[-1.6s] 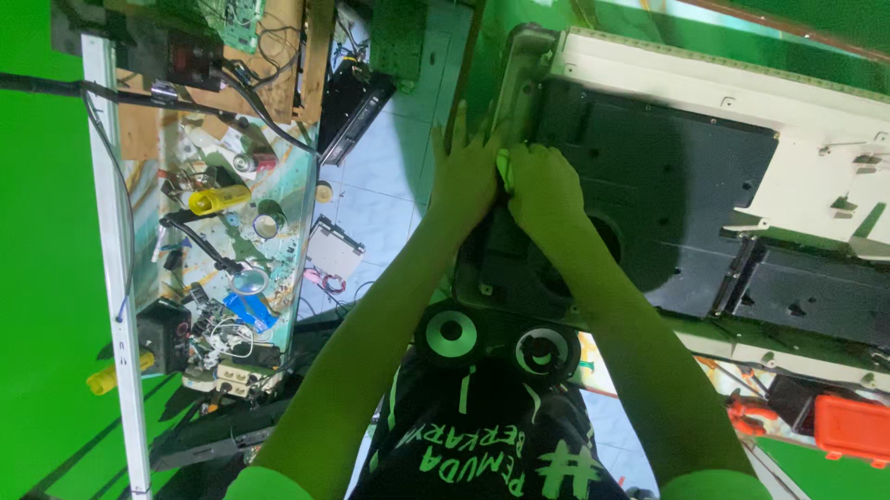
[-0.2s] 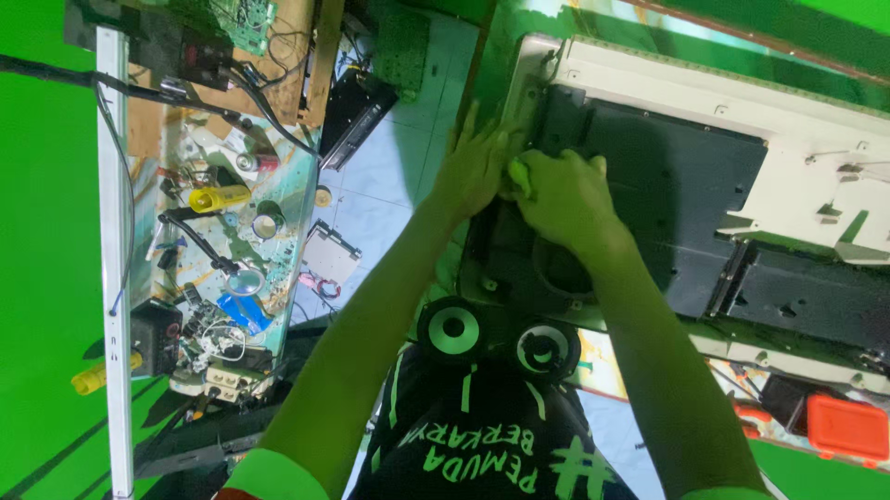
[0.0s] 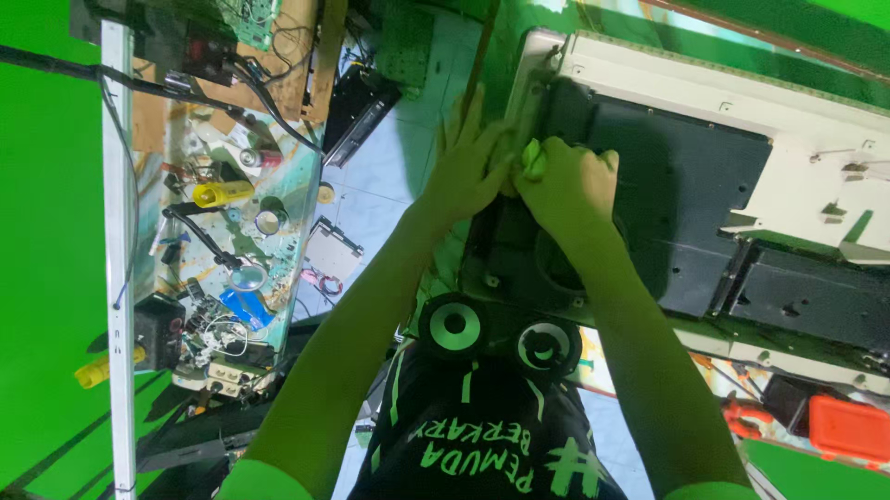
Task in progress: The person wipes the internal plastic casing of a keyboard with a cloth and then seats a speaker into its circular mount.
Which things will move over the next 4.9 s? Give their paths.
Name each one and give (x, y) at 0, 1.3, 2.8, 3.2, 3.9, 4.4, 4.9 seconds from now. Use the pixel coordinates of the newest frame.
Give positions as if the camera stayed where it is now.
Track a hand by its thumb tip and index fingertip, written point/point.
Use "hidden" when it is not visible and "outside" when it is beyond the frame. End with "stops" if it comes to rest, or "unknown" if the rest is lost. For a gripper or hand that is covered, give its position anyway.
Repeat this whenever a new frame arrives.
yellow cleaning cloth: (531, 160) (510, 182) (521, 171) (498, 198) (496, 204) (495, 203) (494, 194)
left hand: (509, 155)/(512, 129) (501, 193)/(516, 143) (504, 220)/(505, 180) (492, 219)/(493, 199) (487, 210)/(494, 172) (491, 218)/(497, 161) (483, 220)/(495, 180)
right hand: (518, 169)/(548, 166) (531, 188)/(536, 175) (506, 194)/(534, 171) (521, 201)/(554, 173) (537, 209)/(554, 180) (537, 214)/(554, 184) (533, 218)/(552, 188)

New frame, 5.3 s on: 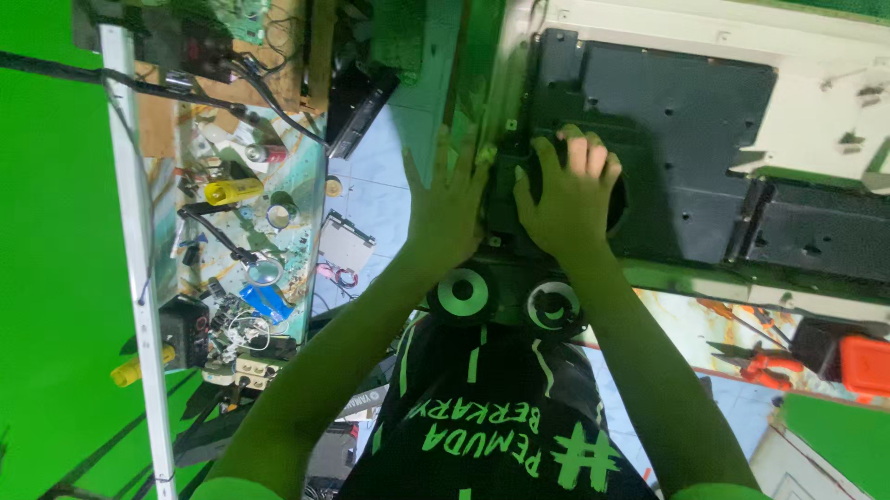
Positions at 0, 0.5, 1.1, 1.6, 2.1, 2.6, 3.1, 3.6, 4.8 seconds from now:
yellow cleaning cloth: (485, 157) hidden hidden (490, 246) (515, 191) (511, 196) (507, 162) (488, 201) (529, 213)
left hand: (478, 224)/(481, 161) (485, 196)/(500, 157) (487, 261)/(480, 243) (494, 228)/(469, 235) (500, 213)/(498, 177) (484, 220)/(482, 185) (465, 203)/(465, 168) (464, 223)/(466, 169) (490, 218)/(493, 188)
right hand: (521, 174)/(540, 140) (525, 177)/(543, 138) (526, 174)/(545, 136) (531, 171)/(531, 144) (522, 218)/(521, 177) (522, 218)/(515, 193) (517, 196)/(520, 178) (512, 209)/(505, 184) (518, 243)/(527, 218)

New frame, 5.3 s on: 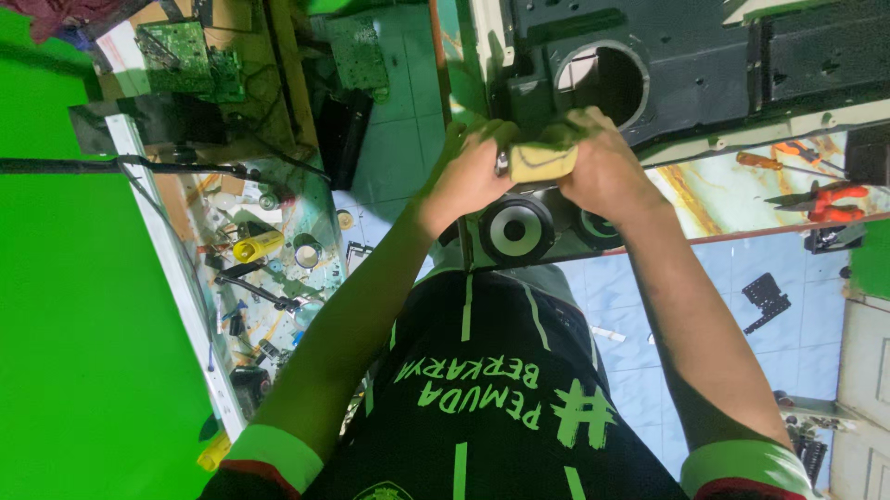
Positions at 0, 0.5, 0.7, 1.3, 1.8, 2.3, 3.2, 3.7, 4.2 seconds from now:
yellow cleaning cloth: (541, 158) (532, 179) (523, 174) (507, 173) (497, 170) (499, 169) (483, 169) stops
left hand: (517, 173)/(518, 134) (509, 178)/(508, 144) (508, 168)/(504, 139) (501, 155)/(488, 135) (498, 172)/(490, 147) (494, 168)/(487, 149) (482, 179)/(476, 147) (471, 164)/(472, 144) (473, 187)/(469, 154)
right hand: (561, 171)/(544, 142) (543, 177)/(536, 152) (543, 178)/(539, 148) (535, 172)/(533, 148) (520, 173)/(522, 152) (523, 162)/(533, 167) (510, 171)/(520, 176) (499, 157)/(487, 138) (501, 175)/(495, 155)

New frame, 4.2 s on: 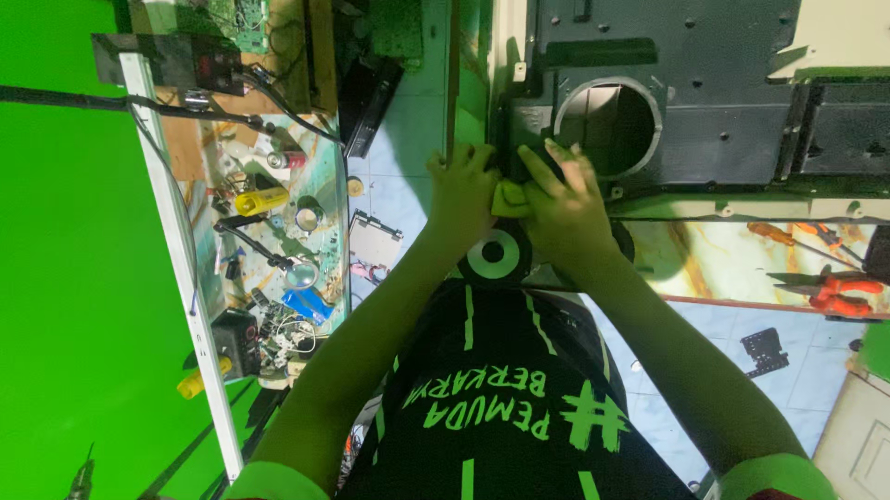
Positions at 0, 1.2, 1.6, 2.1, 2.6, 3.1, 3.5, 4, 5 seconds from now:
yellow cleaning cloth: (510, 199) (596, 199) (569, 211) (530, 205) (534, 188) (526, 202) (539, 201) (674, 190) (522, 206)
left hand: (492, 216)/(494, 180) (510, 164)/(532, 139) (511, 168)/(537, 133) (513, 176)/(535, 138) (526, 219)/(525, 138) (514, 201)/(518, 144) (520, 170)/(527, 154) (562, 193)/(542, 135) (547, 155)/(516, 116)
right hand: (526, 214)/(523, 193) (590, 214)/(597, 189) (603, 214)/(592, 194) (549, 221)/(552, 207) (556, 212)/(558, 202) (555, 215)/(548, 207) (563, 215)/(564, 209) (685, 203)/(703, 197) (536, 212)/(532, 199)

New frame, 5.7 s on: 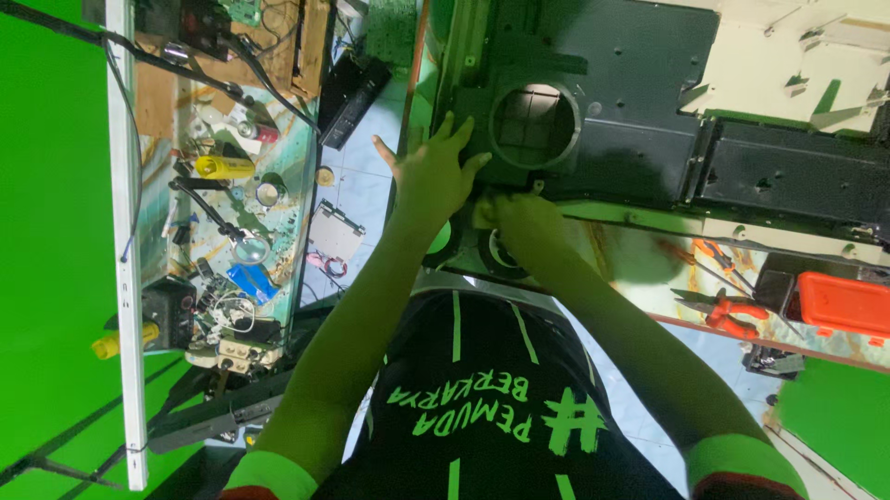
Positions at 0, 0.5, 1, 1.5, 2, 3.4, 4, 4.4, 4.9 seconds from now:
yellow cleaning cloth: (483, 214) (560, 180) (535, 144) (515, 129) (526, 152) (487, 75) (575, 135) (602, 76) (625, 54)
left hand: (485, 156)/(466, 122) (485, 157)/(466, 123) (475, 147)/(466, 121) (472, 150)/(463, 122) (483, 128)/(498, 132) (490, 124)/(475, 91) (514, 117)/(527, 62) (576, 117)/(561, 74) (579, 126)/(562, 87)
right hand: (510, 222)/(501, 204) (548, 194)/(555, 184) (543, 178)/(554, 163) (479, 179)/(479, 138) (507, 197)/(511, 152) (506, 133)/(494, 107) (577, 183)/(587, 127) (586, 134)/(592, 81) (612, 91)/(626, 53)

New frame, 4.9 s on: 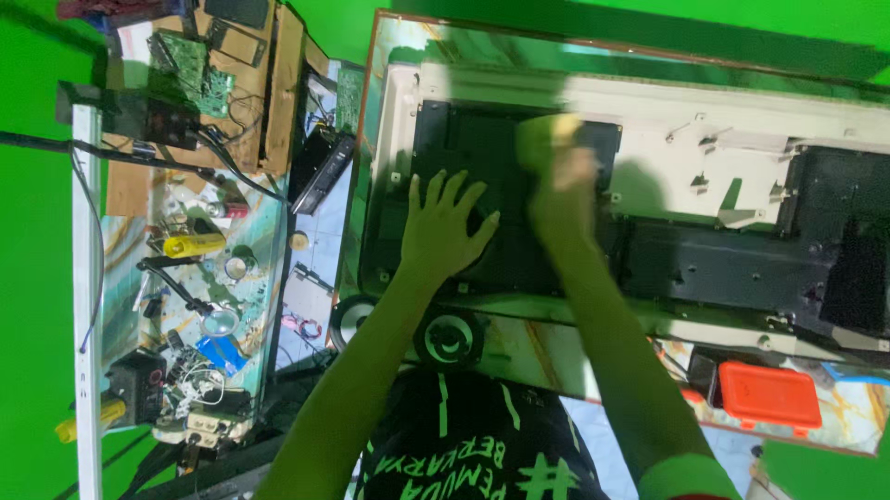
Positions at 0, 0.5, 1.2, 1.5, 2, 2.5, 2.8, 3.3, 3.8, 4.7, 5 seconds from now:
yellow cleaning cloth: (547, 140) (615, 134) (526, 148) (554, 141) (485, 125) (489, 140) (622, 142) (538, 160) (536, 172) (559, 188) (524, 221)
left hand: (495, 217)/(480, 181) (477, 182)/(476, 131) (445, 169)/(432, 109) (400, 174)/(374, 144) (408, 169)/(383, 131) (419, 172)/(395, 128) (415, 169)/(398, 127) (415, 173)/(417, 122) (515, 218)/(516, 174) (508, 210)/(498, 203) (512, 209)/(502, 207)
right hand: (539, 171)/(546, 139) (585, 161)/(598, 155) (549, 176)/(551, 159) (565, 167)/(570, 139) (484, 160)/(502, 141) (505, 166)/(499, 143) (608, 164)/(613, 147) (566, 181)/(562, 147) (537, 201)/(536, 170) (556, 226)/(552, 199) (539, 252)/(537, 256)

